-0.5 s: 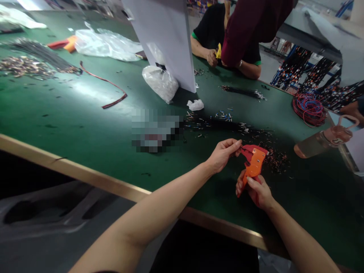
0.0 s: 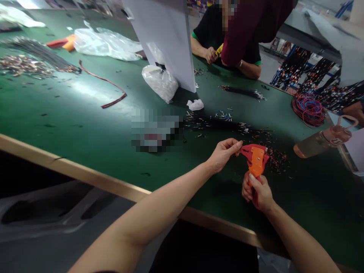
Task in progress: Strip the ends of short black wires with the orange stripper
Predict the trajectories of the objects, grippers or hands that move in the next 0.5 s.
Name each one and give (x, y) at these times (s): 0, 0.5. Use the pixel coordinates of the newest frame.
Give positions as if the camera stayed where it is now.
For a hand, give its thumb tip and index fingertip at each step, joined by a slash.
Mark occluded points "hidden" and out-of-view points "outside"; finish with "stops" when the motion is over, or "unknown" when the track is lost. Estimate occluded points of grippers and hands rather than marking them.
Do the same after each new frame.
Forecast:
orange and red wire stripper: (256, 164) (262, 157)
small bunch of short black wires: (238, 145) (232, 138)
left hand: (244, 143)/(239, 151) (238, 136)/(235, 143)
right hand: (248, 175)/(247, 184) (253, 170)/(252, 163)

